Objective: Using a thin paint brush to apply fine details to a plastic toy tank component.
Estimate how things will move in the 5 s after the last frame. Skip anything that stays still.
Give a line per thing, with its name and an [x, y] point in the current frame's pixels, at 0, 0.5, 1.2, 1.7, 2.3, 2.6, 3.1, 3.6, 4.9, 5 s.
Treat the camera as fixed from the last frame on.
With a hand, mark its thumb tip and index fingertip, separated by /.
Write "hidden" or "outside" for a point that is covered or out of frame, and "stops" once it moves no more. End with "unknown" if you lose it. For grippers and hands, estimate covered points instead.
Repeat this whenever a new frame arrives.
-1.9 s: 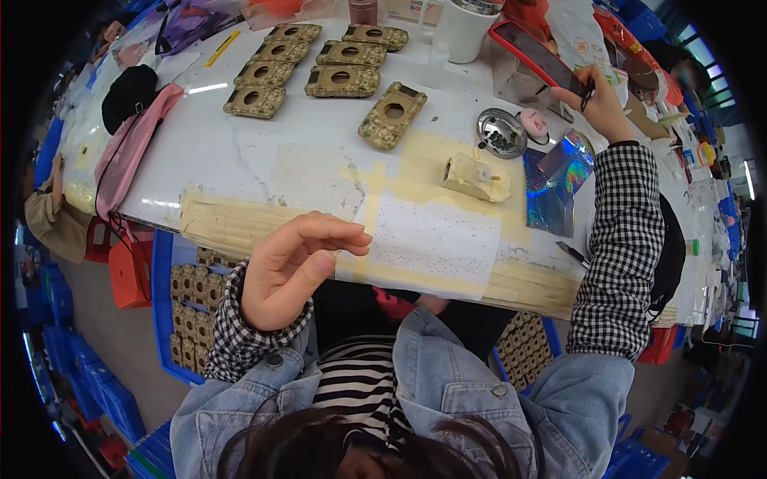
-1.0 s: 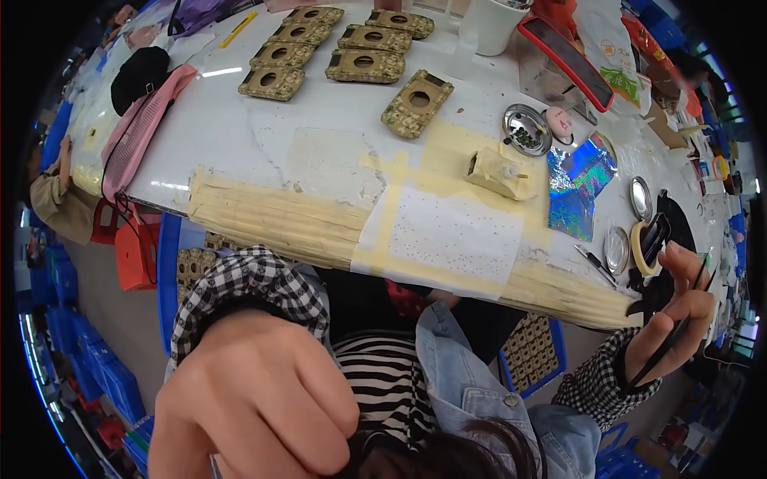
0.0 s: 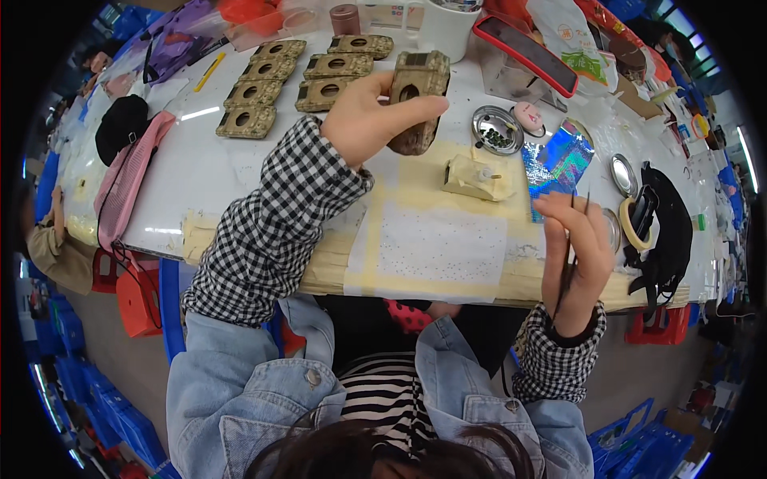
camouflage toy tank hull: [417, 103] [413, 129] [443, 139] [451, 150] [450, 151] [449, 151] [432, 129] stops
black tweezers: [570, 257] [527, 219] [555, 217] [536, 208] [533, 208] [535, 208] [538, 208] [560, 257] [543, 265] [542, 265]
thin needle-tipped applicator brush: [495, 177] [494, 173] [510, 162] [489, 160] [485, 159] [488, 159] [504, 170] [492, 177] stops
left hand: [442, 110]/[424, 87] [414, 107]/[427, 114] [424, 112]/[447, 120] [439, 119]/[454, 131] unknown
right hand: [547, 218]/[549, 208] [503, 189]/[510, 172] [530, 164]/[528, 155] [507, 160]/[503, 151] [503, 160]/[500, 151] [506, 160]/[502, 152] [519, 168]/[528, 162] [573, 256]/[550, 200] [519, 257]/[508, 259] [518, 258]/[507, 259]

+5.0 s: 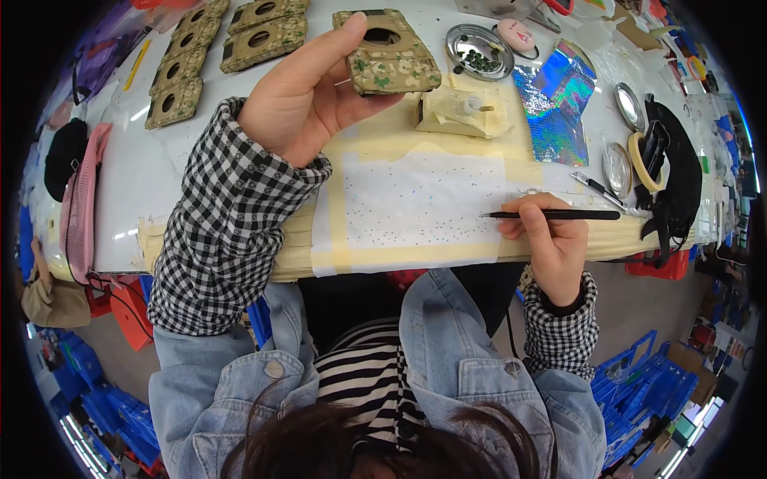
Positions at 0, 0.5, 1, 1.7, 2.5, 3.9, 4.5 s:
camouflage toy tank hull: [386, 51] [388, 52] [389, 52] [390, 53] [391, 54] [390, 52] [407, 60]
black tweezers: [554, 214] [553, 214] [553, 214] [552, 214] [556, 213] [601, 194] [567, 69]
left hand: [347, 26]/[389, 20] [349, 27]/[391, 18] [350, 28]/[391, 19] [351, 28]/[394, 21] [351, 28]/[394, 21] [350, 24]/[399, 28] [345, 14]/[422, 36]
right hand: [523, 207]/[510, 208] [526, 206]/[510, 208] [527, 205]/[512, 208] [526, 206]/[510, 208] [528, 204]/[513, 207] [596, 178]/[563, 177] [517, 53]/[474, 41]

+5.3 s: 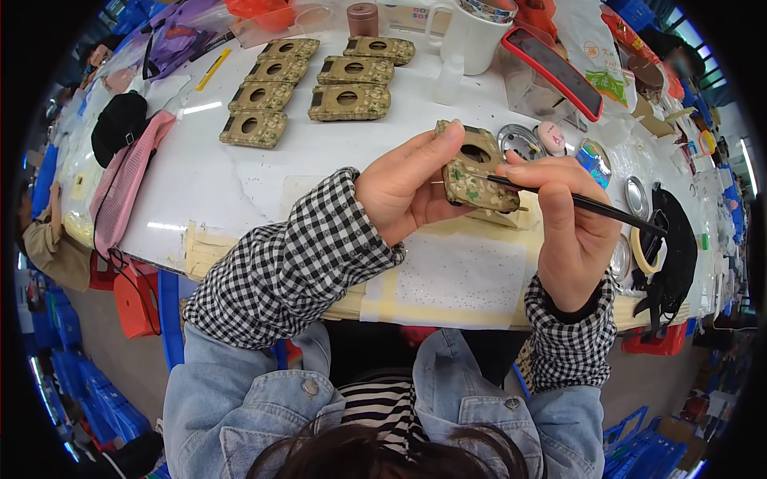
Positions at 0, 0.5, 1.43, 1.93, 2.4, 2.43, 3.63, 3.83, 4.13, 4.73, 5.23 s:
camouflage toy tank hull: [477, 165] [478, 166] [478, 167] [478, 167] hidden hidden [476, 179] [477, 181] [478, 181] [443, 140] [443, 140]
black tweezers: [573, 200] [573, 201] [571, 203] [573, 208] [573, 210] [573, 210] [554, 278] [553, 278] [553, 279] [583, 250] [578, 248]
right hand: [536, 186]/[515, 175] [532, 187]/[515, 173] [530, 192]/[517, 173] [527, 198]/[517, 175] [524, 199]/[517, 178] [524, 199]/[517, 178] [506, 296]/[496, 222] [506, 296]/[499, 224] [507, 292]/[501, 226] [549, 229]/[538, 191] [533, 216]/[533, 185]

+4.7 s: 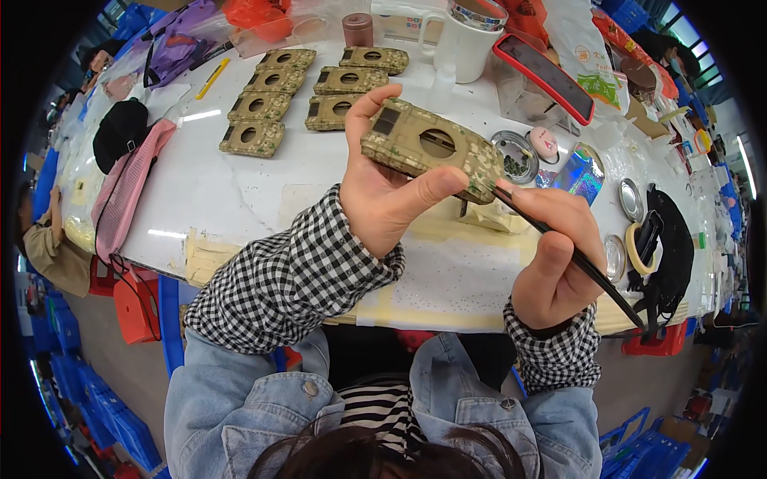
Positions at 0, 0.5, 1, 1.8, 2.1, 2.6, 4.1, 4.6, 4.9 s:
camouflage toy tank hull: [433, 148] [433, 149] hidden hidden [434, 149] hidden [465, 189] stops
black tweezers: [569, 251] [565, 250] [565, 248] [565, 244] [573, 235] [570, 236] [571, 248] stops
right hand: [535, 232]/[524, 196] [519, 220]/[519, 190] unknown

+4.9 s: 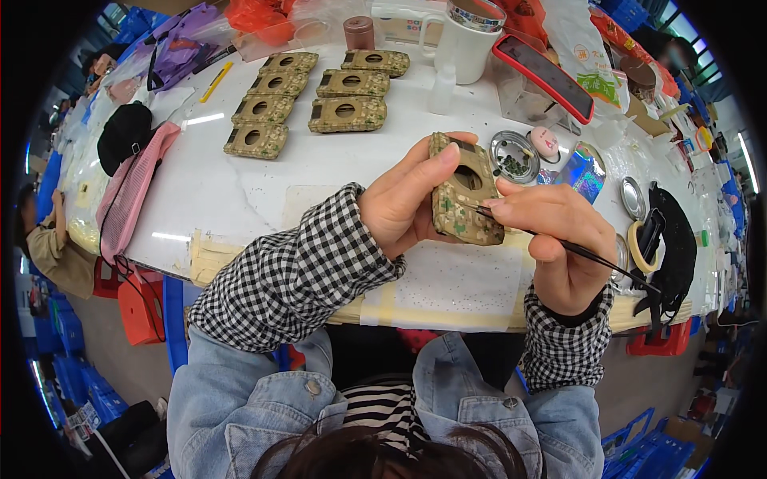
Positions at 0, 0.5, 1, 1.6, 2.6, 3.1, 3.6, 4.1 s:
black tweezers: [568, 244] [567, 243] [568, 242] [569, 240] [569, 238] [567, 237] [567, 236] [575, 227]
right hand: [510, 257]/[506, 211] [512, 251]/[508, 209] [511, 252]/[509, 211] [512, 248]/[509, 205] [517, 244]/[511, 200] [512, 241]/[509, 199] [512, 238]/[508, 200] [538, 226]/[518, 188]

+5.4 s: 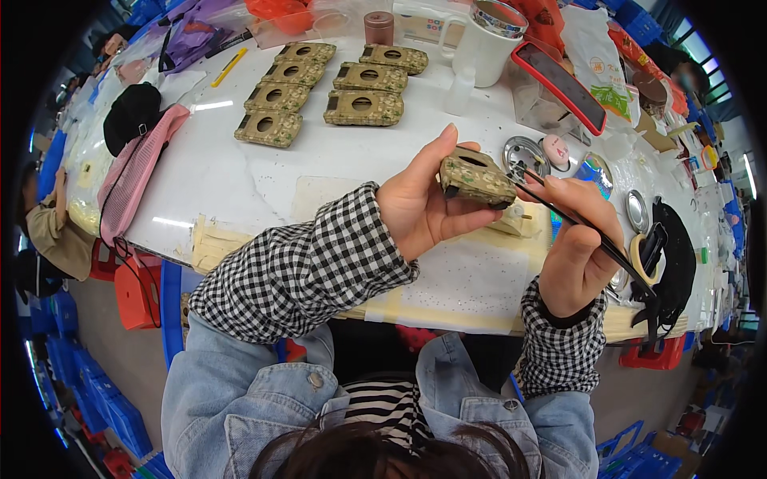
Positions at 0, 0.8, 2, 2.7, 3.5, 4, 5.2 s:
camouflage toy tank hull: [476, 177] [450, 319] [448, 180] [446, 175] [461, 185] [469, 205] [476, 215]
black tweezers: [585, 228] [528, 254] [537, 235] [571, 229] [558, 243] [594, 228] [562, 226]
thin needle-tipped applicator brush: [525, 217] [525, 217] [525, 217] [525, 217] [526, 213] [539, 195] [511, 198]
left hand: [440, 125]/[486, 152] [461, 288]/[502, 227] [403, 140]/[445, 135] [400, 132]/[450, 146] [430, 141]/[461, 146] [443, 152]/[470, 162] [450, 154]/[478, 169]
right hand: [580, 236]/[553, 179] [480, 348]/[511, 279] [476, 238]/[519, 223] [543, 200]/[538, 196] [533, 219]/[540, 207] [553, 195]/[559, 179] [522, 190]/[523, 189]

